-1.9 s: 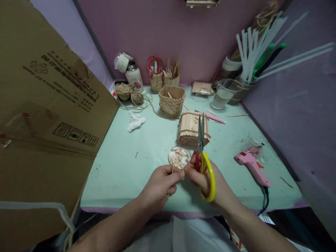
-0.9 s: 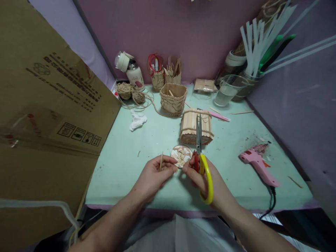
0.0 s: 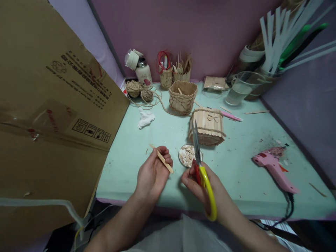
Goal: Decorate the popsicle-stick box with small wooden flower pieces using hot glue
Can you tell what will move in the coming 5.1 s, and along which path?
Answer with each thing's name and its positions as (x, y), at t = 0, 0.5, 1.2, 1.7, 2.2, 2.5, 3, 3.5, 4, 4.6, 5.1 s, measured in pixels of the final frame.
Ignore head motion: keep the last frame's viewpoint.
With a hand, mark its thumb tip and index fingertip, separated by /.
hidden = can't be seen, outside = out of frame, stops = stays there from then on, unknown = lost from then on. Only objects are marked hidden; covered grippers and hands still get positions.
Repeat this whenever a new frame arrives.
red and yellow scissors: (198, 162) (198, 153) (191, 171) (179, 184) (178, 184) (176, 183) (174, 183) (176, 182) (175, 182) (210, 180) (234, 182)
trimmed popsicle stick: (162, 159) (168, 163) (165, 174) (166, 177) (165, 178) (164, 180) (164, 183) (166, 183) (166, 186) (150, 152) (153, 158)
left hand: (157, 148)/(163, 148) (143, 150)/(149, 143) (168, 161)/(167, 162) (167, 164)/(164, 167) (166, 164)/(162, 170) (167, 164)/(162, 170) (167, 165)/(163, 171) (169, 165)/(166, 170) (169, 167)/(166, 173) (150, 152)/(152, 152) (157, 152)/(157, 148)
right hand: (182, 175)/(190, 176) (183, 167)/(190, 162) (188, 194)/(190, 183) (180, 210)/(181, 199) (181, 213)/(181, 201) (177, 209)/(182, 203) (169, 195)/(179, 203) (167, 195)/(180, 205) (166, 195)/(176, 205) (202, 190)/(212, 198) (227, 192)/(236, 198)

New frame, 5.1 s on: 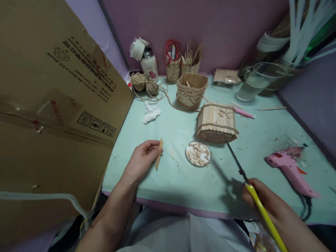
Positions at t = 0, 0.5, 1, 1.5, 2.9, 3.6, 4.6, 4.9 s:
red and yellow scissors: (247, 182) (240, 183) (251, 177) hidden (252, 172) stops
trimmed popsicle stick: (159, 154) (155, 138) hidden hidden (151, 145) stops
small wooden petal piece: (173, 155) (173, 155) (173, 155) (173, 157) (164, 152) (175, 148) (178, 147) (179, 147)
small wooden petal piece: hidden hidden hidden hidden (169, 150) (183, 143) (182, 147) (181, 147)
left hand: (164, 148)/(163, 144) (155, 142)/(157, 135) (170, 151)/(175, 149) (173, 151)/(173, 151) (164, 148)/(163, 148) (175, 147)/(174, 144) (178, 144)/(175, 145) (180, 146)/(177, 145)
right hand: (238, 192)/(246, 198) (233, 191)/(242, 201) (245, 188)/(257, 190) unknown

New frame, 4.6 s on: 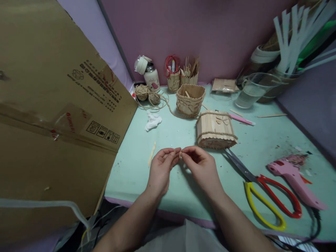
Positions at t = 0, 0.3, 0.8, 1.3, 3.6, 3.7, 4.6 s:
popsicle stick: hidden hidden hidden hidden (193, 81) (191, 89) (167, 165)
small wooden petal piece: (177, 154) (178, 154) (178, 154) (178, 153) (172, 150) stops
small wooden petal piece: (181, 154) (180, 154) (180, 154) (180, 153) (173, 151) (173, 151) (176, 148)
left hand: (177, 151)/(175, 152) (179, 152)/(176, 152) (180, 152)/(176, 152) (180, 153)/(176, 152) (158, 144)/(160, 145) (158, 144)/(160, 142) (169, 161)/(167, 161)
right hand: (181, 153)/(181, 154) (181, 153)/(180, 154) (181, 153)/(180, 153) (181, 153)/(180, 151) (191, 88)/(192, 90) unknown

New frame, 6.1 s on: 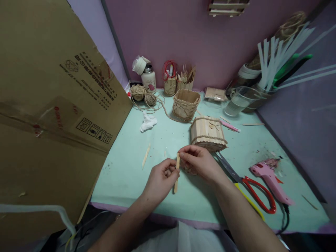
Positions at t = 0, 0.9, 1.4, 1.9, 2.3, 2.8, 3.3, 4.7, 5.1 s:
popsicle stick: (177, 174) (178, 183) (179, 191) (183, 187) (183, 183) (185, 172) (186, 174) (191, 193) (191, 193)
small wooden petal piece: (178, 154) (180, 160) (182, 165) (184, 166) (187, 170) (187, 169) hidden (188, 169) (188, 169)
left hand: (180, 170)/(180, 169) (182, 164)/(180, 169) (185, 168)/(182, 174) (187, 170)/(185, 174) (186, 174)/(188, 177) (186, 173)/(189, 174) (186, 175)/(189, 176) (195, 173)/(190, 178) (196, 173)/(190, 177)
right hand: (178, 152)/(179, 154) (182, 161)/(179, 159) (184, 163)/(181, 164) (189, 165)/(186, 166) (189, 168)/(188, 170) (189, 170)/(188, 169) (189, 173)/(187, 173) (191, 167)/(192, 172) (191, 168)/(193, 173)

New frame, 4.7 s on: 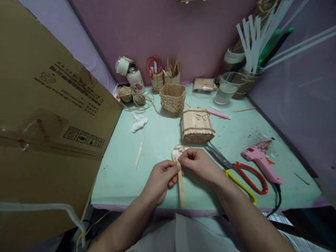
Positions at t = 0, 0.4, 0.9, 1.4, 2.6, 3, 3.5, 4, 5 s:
red and yellow scissors: (231, 167) (231, 167) (231, 167) (231, 167) (231, 167) (231, 167) (230, 167) (222, 184) (202, 185)
popsicle stick: (181, 185) (180, 185) (182, 185) (182, 184) (160, 174) (161, 174) (179, 176) (186, 177) (186, 181)
small wooden petal piece: (178, 162) (178, 163) (179, 162) (179, 162) (160, 156) hidden hidden hidden hidden
left hand: (183, 166)/(180, 171) (184, 166)/(180, 170) (184, 165)/(182, 171) (183, 167)/(180, 169) (159, 162)/(157, 164) (160, 160)/(157, 163) (178, 160)/(174, 163) (187, 163)/(182, 165) (183, 170)/(184, 170)
right hand: (180, 161)/(181, 165) (180, 161)/(183, 166) (181, 160)/(183, 166) (182, 161)/(183, 165) (164, 156)/(164, 160) (166, 147)/(165, 147) (236, 179)/(237, 172) (221, 202)/(224, 186) (201, 205)/(203, 187)

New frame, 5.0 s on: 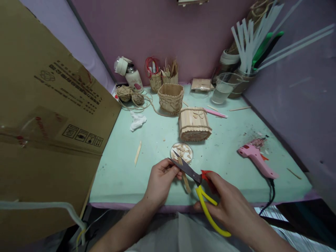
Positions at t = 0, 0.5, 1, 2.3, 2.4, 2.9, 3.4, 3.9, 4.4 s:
red and yellow scissors: (200, 181) (200, 184) (206, 187) (173, 183) (173, 183) (172, 181) (229, 158) (223, 155) (216, 155)
popsicle stick: (184, 176) (186, 179) (192, 185) (165, 183) (165, 183) (167, 184) (141, 158) (137, 154) hidden
small wooden petal piece: hidden hidden hidden hidden hidden hidden (167, 157) (168, 155) (152, 146)
left hand: (181, 166)/(182, 166) (184, 165)/(182, 169) (194, 164)/(190, 168) (164, 164)/(163, 170) (165, 165)/(163, 170) (166, 167)/(164, 172) (142, 145)/(144, 146) (167, 157)/(169, 162) (154, 145)/(155, 141)
right hand: (198, 200)/(200, 182) (195, 198)/(203, 195) (199, 195)/(211, 206) (166, 191)/(178, 203) (165, 192)/(178, 203) (164, 189)/(176, 201) (224, 171)/(232, 175) (221, 165)/(230, 166) (180, 149)/(176, 149)

